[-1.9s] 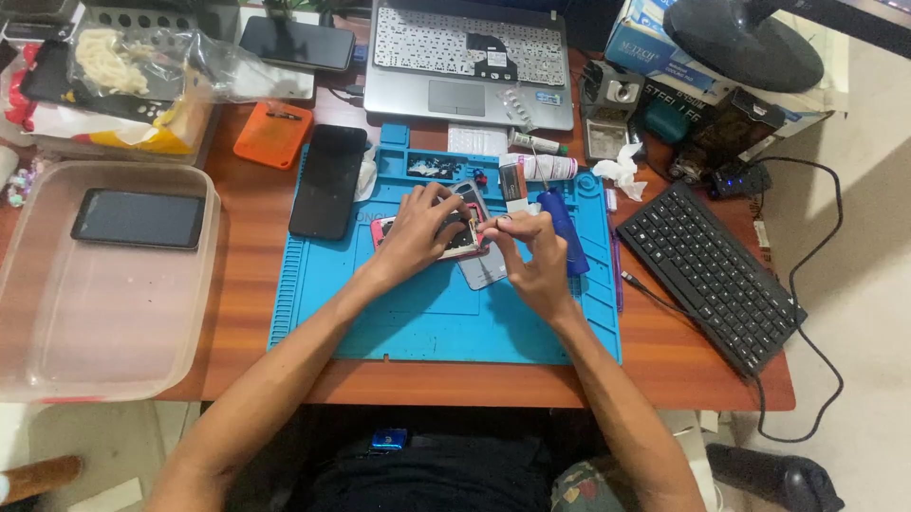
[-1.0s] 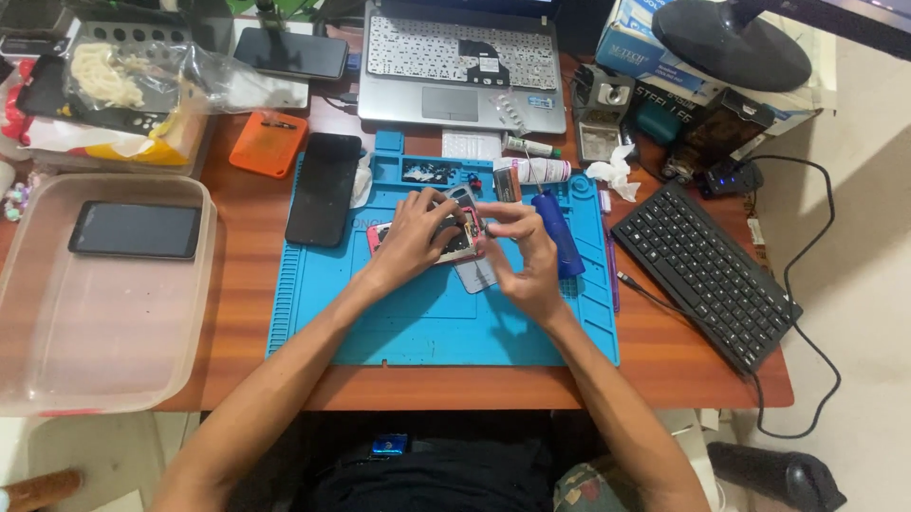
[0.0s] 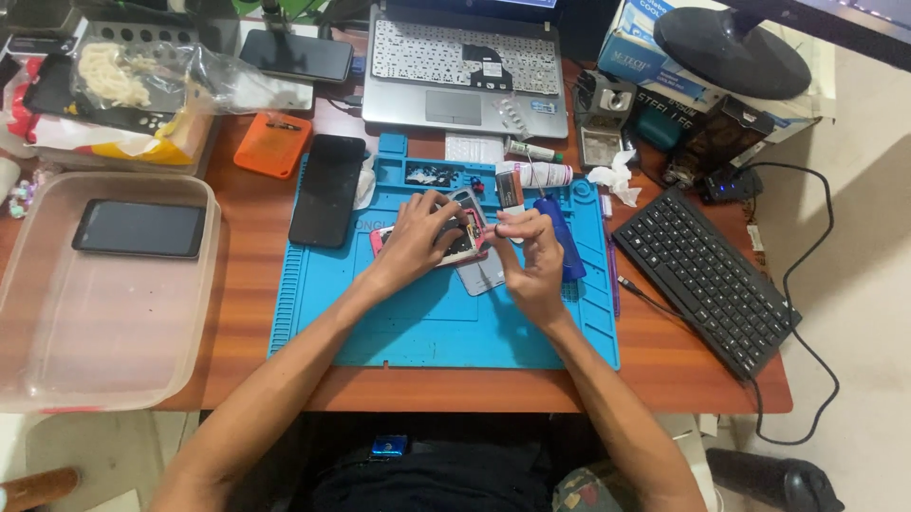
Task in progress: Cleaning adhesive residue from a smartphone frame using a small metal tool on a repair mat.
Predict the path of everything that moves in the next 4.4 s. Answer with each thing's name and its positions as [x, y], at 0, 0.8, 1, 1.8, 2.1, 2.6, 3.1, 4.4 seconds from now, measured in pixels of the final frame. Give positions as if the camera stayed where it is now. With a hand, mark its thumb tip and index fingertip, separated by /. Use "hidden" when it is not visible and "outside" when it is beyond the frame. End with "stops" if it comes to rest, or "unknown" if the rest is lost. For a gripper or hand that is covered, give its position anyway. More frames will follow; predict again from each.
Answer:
thin metal scraping tool: [492, 233] [490, 232] [493, 229] [517, 219] [524, 217] [537, 214] [521, 219] [514, 222]
left hand: [459, 232]/[464, 224] [458, 232]/[463, 222] [458, 232]/[461, 225] [464, 235]/[465, 229] [477, 246]/[475, 239] [470, 238]/[468, 235] [478, 241]/[474, 236] [481, 241]/[478, 236]
right hand: [492, 234]/[500, 234] [487, 236]/[499, 237] [484, 236]/[500, 228] [528, 214]/[546, 202] [532, 212]/[554, 201] [562, 202]/[587, 195] [536, 205]/[558, 194] [525, 211]/[548, 201]

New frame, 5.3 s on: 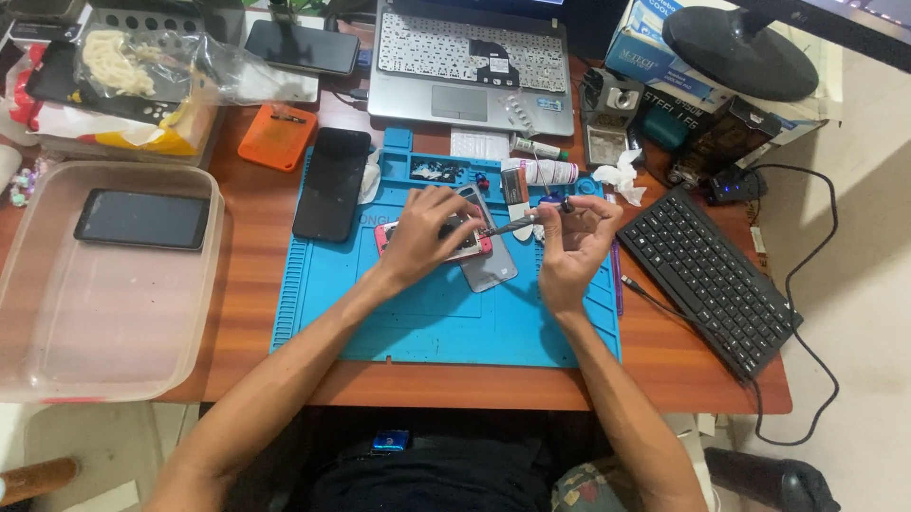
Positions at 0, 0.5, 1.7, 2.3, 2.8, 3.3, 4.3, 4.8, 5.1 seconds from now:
red smartphone frame: [436, 236] [439, 237] [442, 255] [439, 251] [441, 203] stops
thin metal scraping tool: [530, 219] [534, 248] [528, 247] [527, 248] [526, 253] [520, 246] [498, 262] [501, 258] [498, 266]
left hand: [481, 222]/[478, 217] [455, 219]/[456, 202] [465, 270]/[465, 210] [469, 246]/[457, 221] [435, 177]/[421, 162] [435, 176]/[423, 157] stops
right hand: [545, 205]/[573, 199] [536, 201]/[545, 193] [523, 207]/[534, 196] [526, 206]/[537, 194] [526, 206]/[538, 193] [503, 218]/[510, 205] [487, 225]/[485, 212] [473, 245]/[477, 206] [485, 230]/[482, 206]

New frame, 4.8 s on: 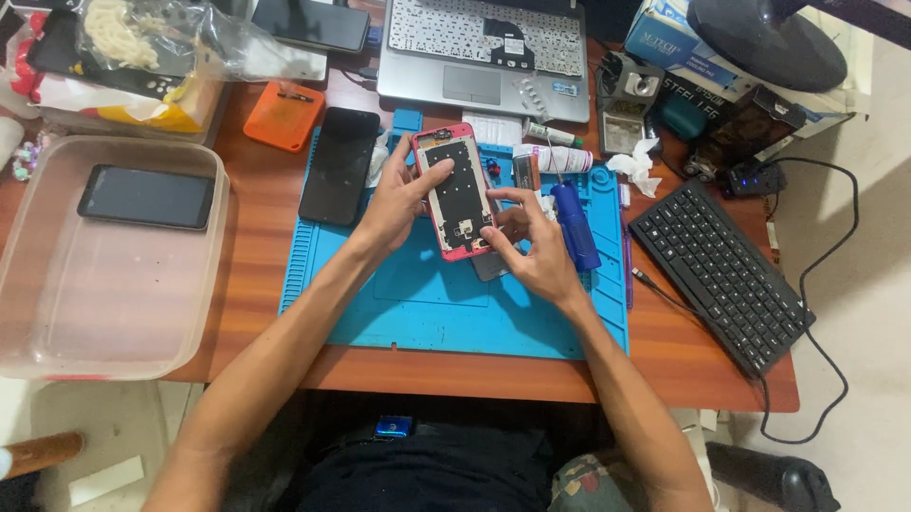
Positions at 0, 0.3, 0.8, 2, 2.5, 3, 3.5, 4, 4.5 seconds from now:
red smartphone frame: [454, 192] [455, 191] [453, 190] [436, 149] [438, 153] [443, 156] [443, 160] [435, 147] [438, 147]
thin metal scraping tool: [512, 247] [509, 255] [505, 254] hidden [514, 215] [508, 217] [509, 217] [507, 221] [493, 226]
left hand: [447, 167]/[434, 136] [450, 166]/[437, 135] [447, 164]/[437, 135] [443, 167]/[421, 135] [446, 169]/[426, 139] [453, 174]/[430, 141] [451, 177]/[434, 148] [446, 168]/[416, 125] [449, 174]/[416, 121]
right hand: [484, 233]/[489, 193] [497, 218]/[494, 193] [494, 218]/[487, 202] [491, 243]/[490, 230] [516, 214]/[515, 208] [510, 217]/[511, 212] [499, 219]/[496, 220] [498, 224]/[506, 227] [488, 235]/[496, 231]

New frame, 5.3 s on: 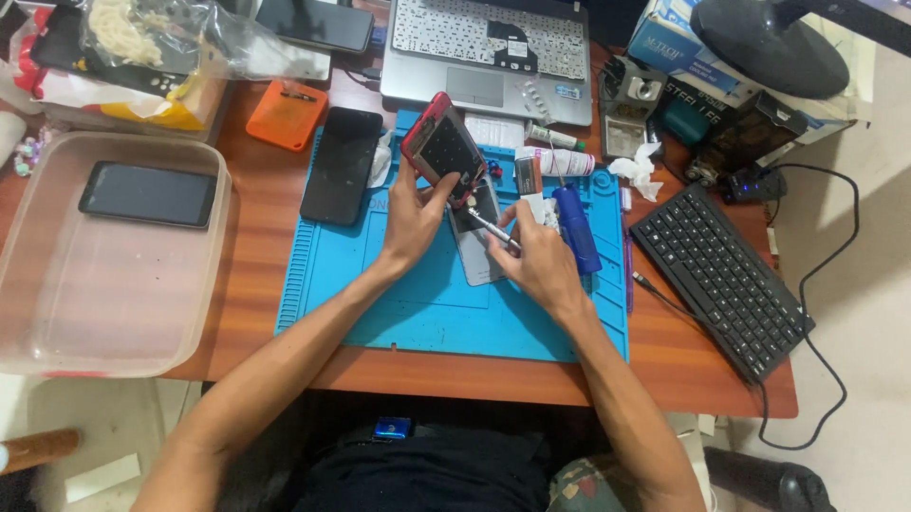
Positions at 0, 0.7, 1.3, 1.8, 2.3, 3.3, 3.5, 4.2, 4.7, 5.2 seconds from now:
red smartphone frame: [443, 151] [436, 144] [420, 137] [419, 138] [421, 138] [434, 190] [437, 195] [437, 205] stops
thin metal scraping tool: [495, 230] [492, 227] [506, 235] [503, 239] [503, 244] [506, 224] [497, 219] [509, 210] [515, 206] [518, 222]
left hand: [456, 178]/[425, 124] [447, 169]/[422, 121] [435, 162]/[410, 126] [431, 159]/[409, 128] [432, 155]/[409, 126] [439, 191]/[430, 149] [444, 192]/[436, 155] [434, 182]/[419, 170] [485, 207]/[496, 201] [484, 199]/[495, 190]
right hand: [487, 242]/[502, 228] [494, 237]/[496, 234] [509, 252]/[489, 219] [501, 249]/[482, 224] [501, 250]/[478, 229] [489, 229]/[493, 216] [484, 223]/[486, 214] [491, 207]/[498, 202] [506, 201]/[511, 197] [499, 207]/[496, 193]

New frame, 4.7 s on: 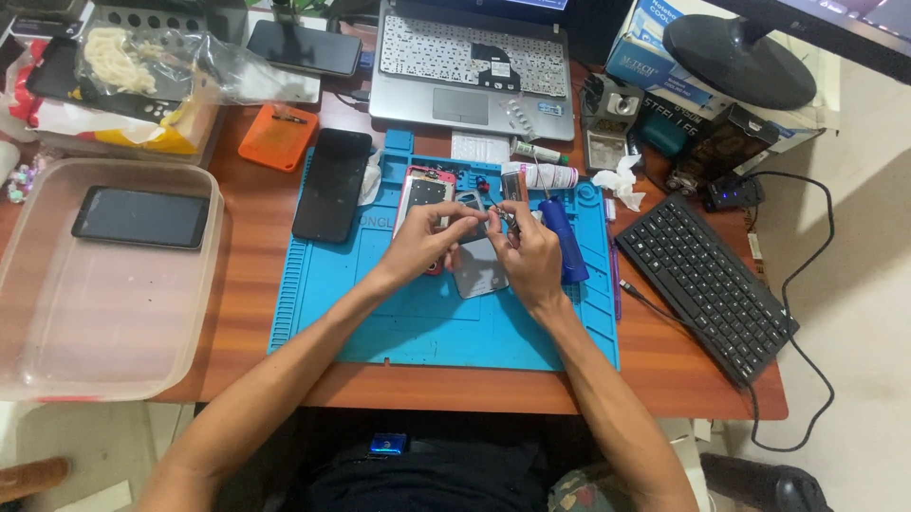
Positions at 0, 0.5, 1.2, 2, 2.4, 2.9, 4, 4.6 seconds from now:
thin metal scraping tool: [501, 220] [505, 235] [508, 240] [486, 228] [466, 218] stops
blue squeeze bottle: [564, 242] [564, 242] [564, 242] [564, 242] [564, 242] [563, 234] [482, 260] [482, 260]
left hand: [471, 222]/[483, 216] [470, 214]/[481, 205] [463, 203]/[471, 200] [452, 189]/[457, 192] [446, 182]/[452, 191] [441, 181]/[446, 188] [427, 172]/[432, 176] [427, 170]/[433, 178]
right hand: [492, 216]/[497, 212] [485, 221]/[481, 208] [488, 230]/[478, 209] [479, 233]/[483, 214] [500, 217]/[512, 199] [535, 228]/[570, 210] [465, 248]/[459, 261] [464, 248]/[460, 260]

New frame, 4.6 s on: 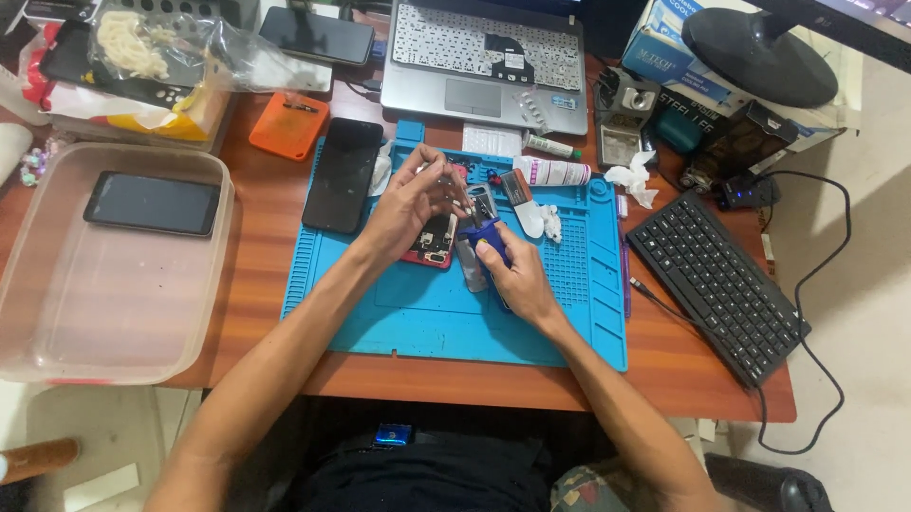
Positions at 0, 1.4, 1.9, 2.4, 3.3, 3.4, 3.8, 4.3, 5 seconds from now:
right hand: [476, 241]/[471, 253] [469, 239]/[469, 251] [467, 240]/[466, 253] [465, 243]/[464, 248] [465, 242]/[464, 245] [467, 244]/[463, 244] [468, 243]/[466, 246] [470, 243]/[471, 251] [477, 245]/[492, 251]

